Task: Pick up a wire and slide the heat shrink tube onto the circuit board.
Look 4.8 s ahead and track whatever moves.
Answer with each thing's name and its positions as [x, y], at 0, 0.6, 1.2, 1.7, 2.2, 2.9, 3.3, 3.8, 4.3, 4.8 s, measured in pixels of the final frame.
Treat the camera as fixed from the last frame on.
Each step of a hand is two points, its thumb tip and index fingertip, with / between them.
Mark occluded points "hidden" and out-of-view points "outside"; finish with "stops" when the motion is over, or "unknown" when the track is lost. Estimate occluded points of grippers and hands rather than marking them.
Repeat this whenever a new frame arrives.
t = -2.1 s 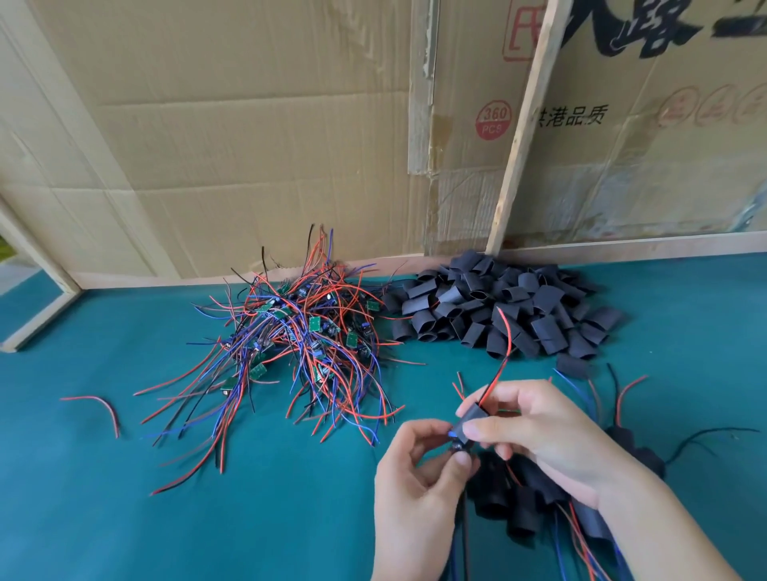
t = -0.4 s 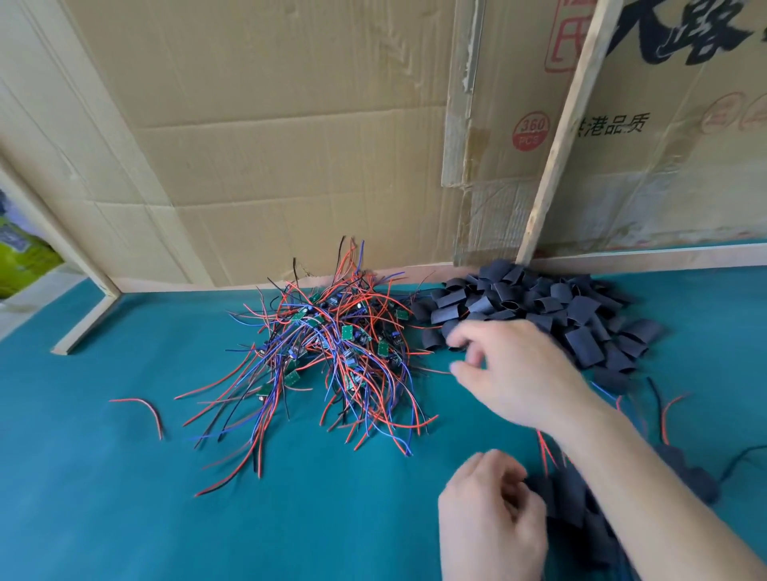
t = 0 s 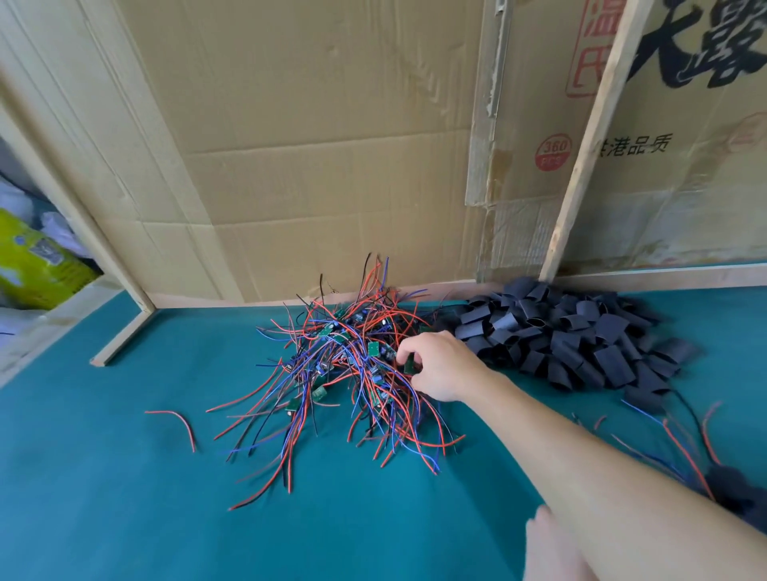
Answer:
small circuit board with wires: [409, 364] [451, 348] [526, 408] [505, 411] [506, 412] [504, 437] [488, 456] [512, 457] [509, 455] [498, 454]
black heat shrink tube: hidden hidden hidden [563, 369] [545, 371] [512, 397] [523, 400] [525, 385] [537, 382] [503, 413]
right hand: [420, 375]/[399, 364] [443, 341]/[447, 333] [530, 406]/[508, 391] [555, 397]/[553, 399] [560, 380]/[563, 387] [502, 408]/[516, 420] [533, 390]/[523, 379] [540, 376]/[536, 379] [554, 370]/[541, 371] [513, 406]/[499, 383]

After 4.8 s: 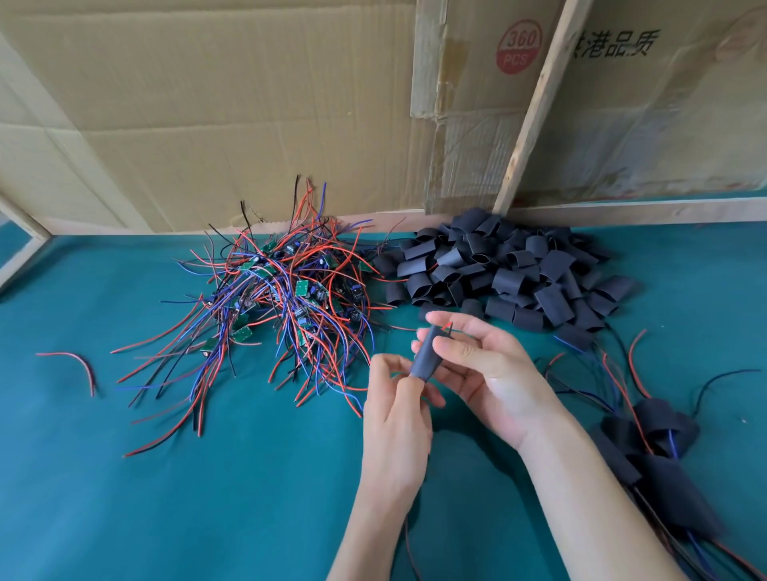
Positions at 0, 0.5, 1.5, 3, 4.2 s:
small circuit board with wires: [413, 395] [442, 393] [438, 380] [445, 387] [566, 452]
black heat shrink tube: [428, 352] [483, 319] [444, 357] [452, 370] [565, 449]
left hand: [417, 382]/[424, 383] [444, 399]/[454, 378] [429, 398]/[414, 338] [436, 400]/[422, 355] [441, 389]/[453, 393]
right hand: [436, 345]/[427, 321] [493, 314]/[497, 301] [437, 333]/[451, 332] [443, 341]/[456, 336] [545, 410]/[553, 404]

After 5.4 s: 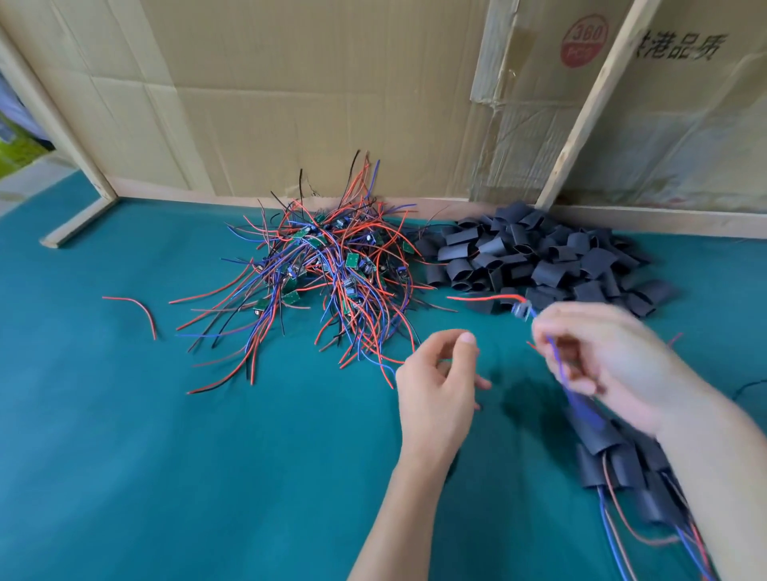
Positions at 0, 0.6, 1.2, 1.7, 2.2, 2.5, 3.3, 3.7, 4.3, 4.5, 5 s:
small circuit board with wires: [523, 310] [470, 384] [477, 380] [479, 389] [478, 392] [476, 392] [477, 369] [489, 355] stops
black heat shrink tube: [482, 303] [482, 303] [492, 298] [542, 291] [559, 287] [553, 290] [491, 341] [526, 313] [503, 327] [504, 327] [496, 331]
left hand: [464, 338]/[478, 345] [474, 353]/[472, 330] [474, 369]/[487, 335] [489, 391]/[518, 362] [495, 395]/[527, 371] [494, 394]/[526, 368] [489, 364]/[478, 343] [481, 369]/[495, 355] [477, 364]/[489, 358] [476, 366]/[488, 359] [475, 367]/[469, 339]
right hand: [533, 336]/[543, 348] [507, 306]/[500, 303] [487, 301]/[489, 290] [537, 300]/[527, 281] [551, 293]/[548, 281] [549, 295]/[544, 279] [485, 344]/[481, 331] [516, 317]/[515, 304] [487, 327]/[491, 328] [490, 329]/[490, 328] [486, 329]/[475, 316]

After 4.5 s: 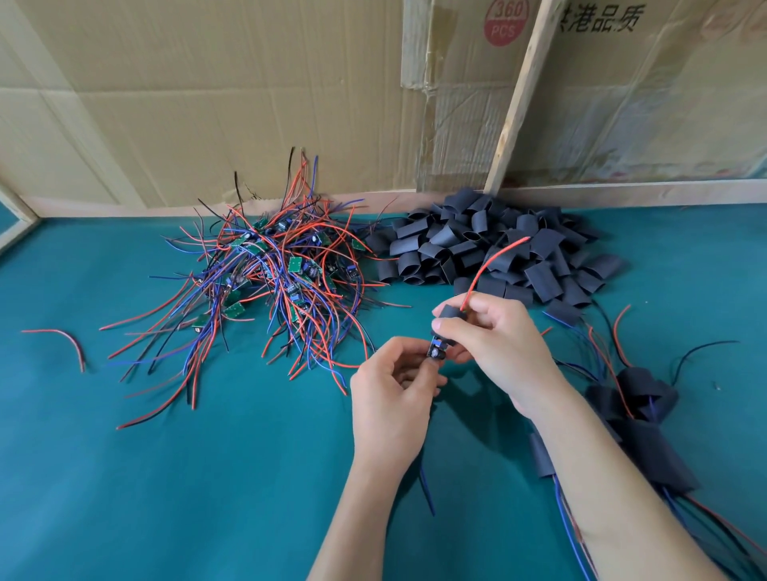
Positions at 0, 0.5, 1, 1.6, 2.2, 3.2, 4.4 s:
small circuit board with wires: [439, 349] [434, 353] [426, 351] [431, 353] [431, 357] [525, 423] [525, 423]
black heat shrink tube: [449, 320] [440, 326] [437, 325] [445, 330] [445, 334] [522, 419] [522, 419]
left hand: [428, 362]/[438, 354] [426, 364]/[416, 336] [423, 365]/[417, 332] [423, 366]/[439, 342] [428, 372]/[439, 347] [431, 364]/[444, 367] [421, 372]/[441, 363]
right hand: [438, 323]/[438, 322] [432, 324]/[420, 311] [455, 332]/[425, 311] [460, 334]/[431, 306] [456, 346]/[439, 313] [541, 334]/[545, 308] [349, 218]/[371, 228]

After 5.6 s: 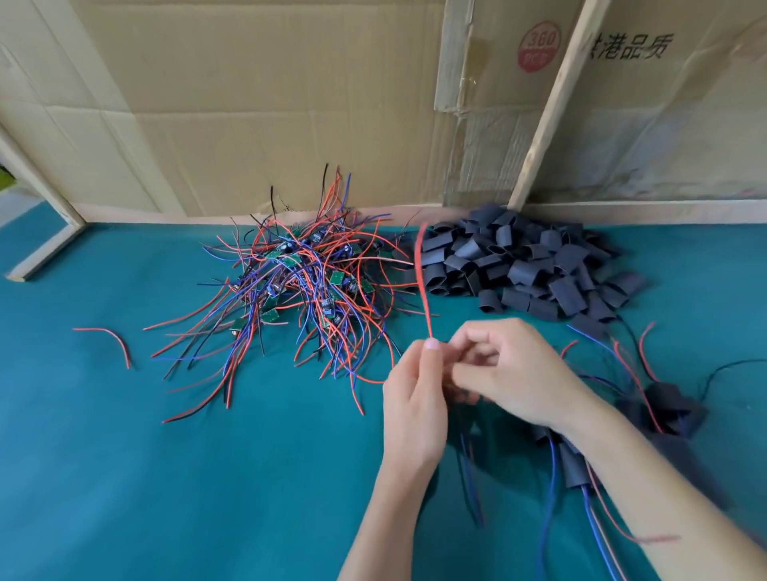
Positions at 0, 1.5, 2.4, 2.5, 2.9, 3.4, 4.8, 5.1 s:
small circuit board with wires: [441, 374] [448, 379] [451, 387] [451, 387] [453, 389] [452, 387] [479, 381] [479, 364]
black heat shrink tube: [490, 301] [472, 359] [585, 303] [581, 304] [586, 295] [580, 292] [515, 335] [508, 341]
left hand: [431, 340]/[461, 371] [446, 349]/[459, 374] [467, 366]/[476, 385] [469, 367]/[474, 387] [473, 370]/[475, 388] [468, 368]/[473, 386] [480, 392]/[472, 363] [478, 378]/[471, 364]
right hand: [450, 375]/[451, 377] [476, 362]/[460, 338] [594, 290]/[610, 305] [588, 290]/[603, 303] [595, 284]/[613, 293] [591, 291]/[607, 290] [508, 332]/[541, 315] [505, 335]/[530, 315]

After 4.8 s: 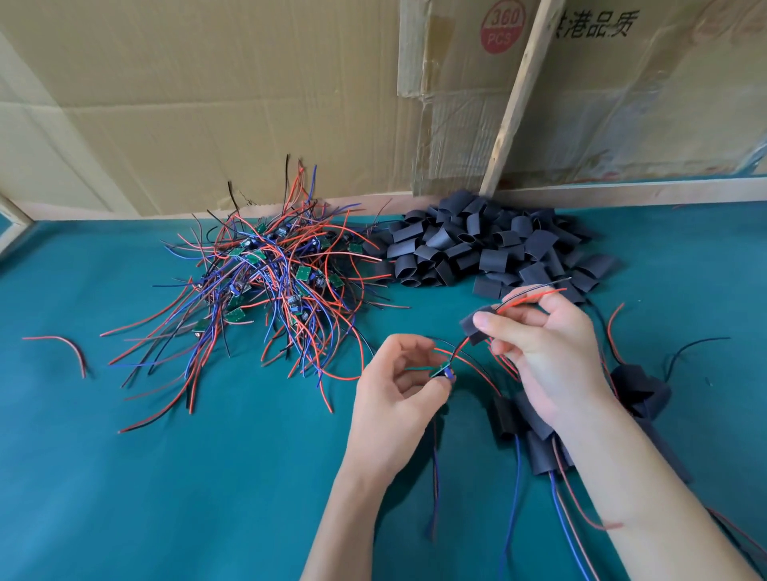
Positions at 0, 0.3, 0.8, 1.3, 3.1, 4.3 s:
small circuit board with wires: [445, 373] [444, 355] [436, 353] [441, 360] hidden hidden
black heat shrink tube: [478, 325] [472, 331] [444, 342] [442, 353] hidden hidden
small circuit board with wires: hidden hidden hidden hidden [336, 286] [420, 354]
left hand: [446, 383]/[438, 355] [444, 369]/[436, 355] [438, 358]/[428, 355] [438, 359]/[435, 358] [432, 384]/[441, 386] [408, 340]/[428, 346]
right hand: [473, 321]/[505, 303] [470, 325]/[494, 304] [444, 338]/[459, 323] [445, 339]/[445, 322] [331, 286]/[347, 281] [424, 365]/[431, 389]

